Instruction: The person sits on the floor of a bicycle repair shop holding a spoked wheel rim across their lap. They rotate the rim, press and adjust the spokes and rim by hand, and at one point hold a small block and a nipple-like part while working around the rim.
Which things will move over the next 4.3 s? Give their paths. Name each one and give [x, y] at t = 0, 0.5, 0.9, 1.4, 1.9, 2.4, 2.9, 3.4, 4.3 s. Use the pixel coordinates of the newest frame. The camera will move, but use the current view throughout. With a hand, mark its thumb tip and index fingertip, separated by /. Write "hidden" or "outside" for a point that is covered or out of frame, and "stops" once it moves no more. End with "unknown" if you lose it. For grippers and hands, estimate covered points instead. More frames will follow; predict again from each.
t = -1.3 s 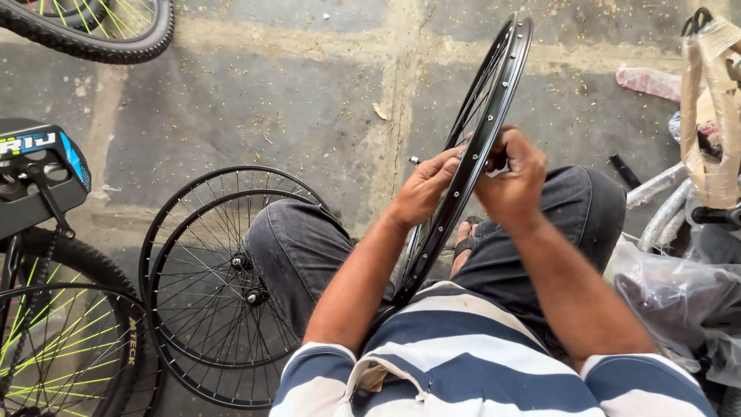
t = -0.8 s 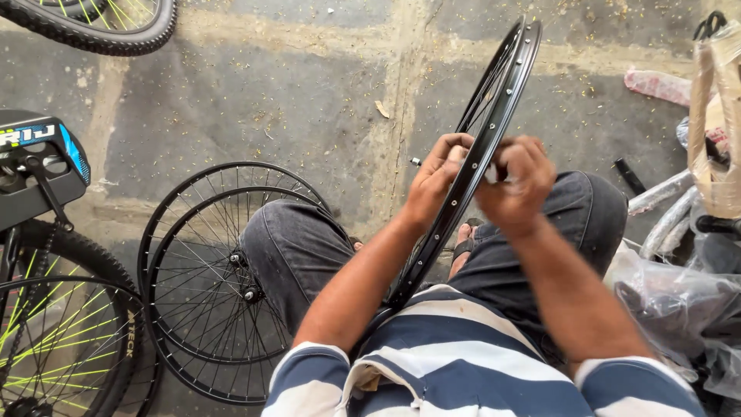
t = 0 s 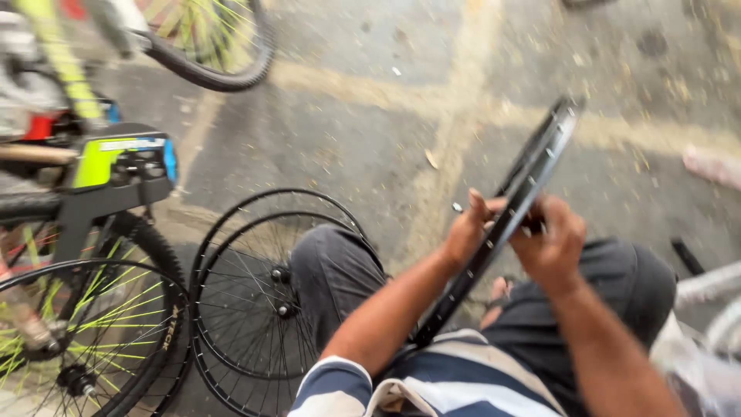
left hand: [475, 193]/[519, 212] [497, 212]/[520, 210] [497, 208]/[517, 203] [469, 323]/[465, 260] [479, 280]/[480, 207] [492, 287]/[471, 206] [489, 283]/[462, 203] [488, 283]/[463, 204] [485, 274]/[464, 203]
right hand: [503, 212]/[522, 208] [512, 223]/[514, 197] [506, 229]/[507, 202] [532, 213]/[517, 205] [516, 232]/[518, 221] [487, 222]/[511, 224] [506, 228]/[491, 204] [494, 238]/[498, 207] [489, 223]/[505, 214]

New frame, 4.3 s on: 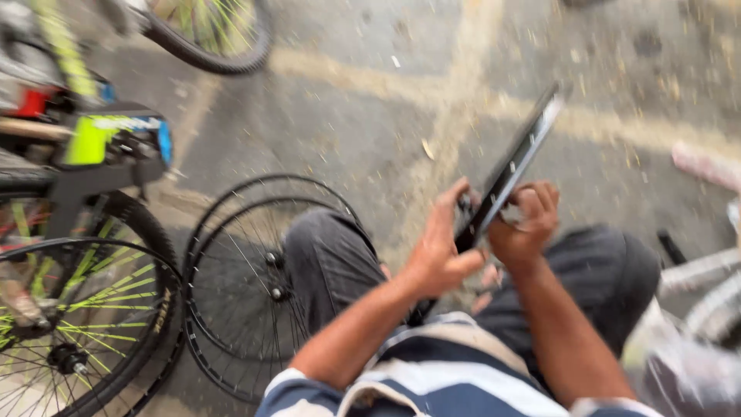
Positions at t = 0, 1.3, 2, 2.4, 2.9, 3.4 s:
right hand: [483, 204]/[499, 195] [480, 214]/[503, 201] [482, 217]/[497, 198] [500, 212]/[495, 199] [477, 209]/[507, 202] [487, 220]/[491, 194]

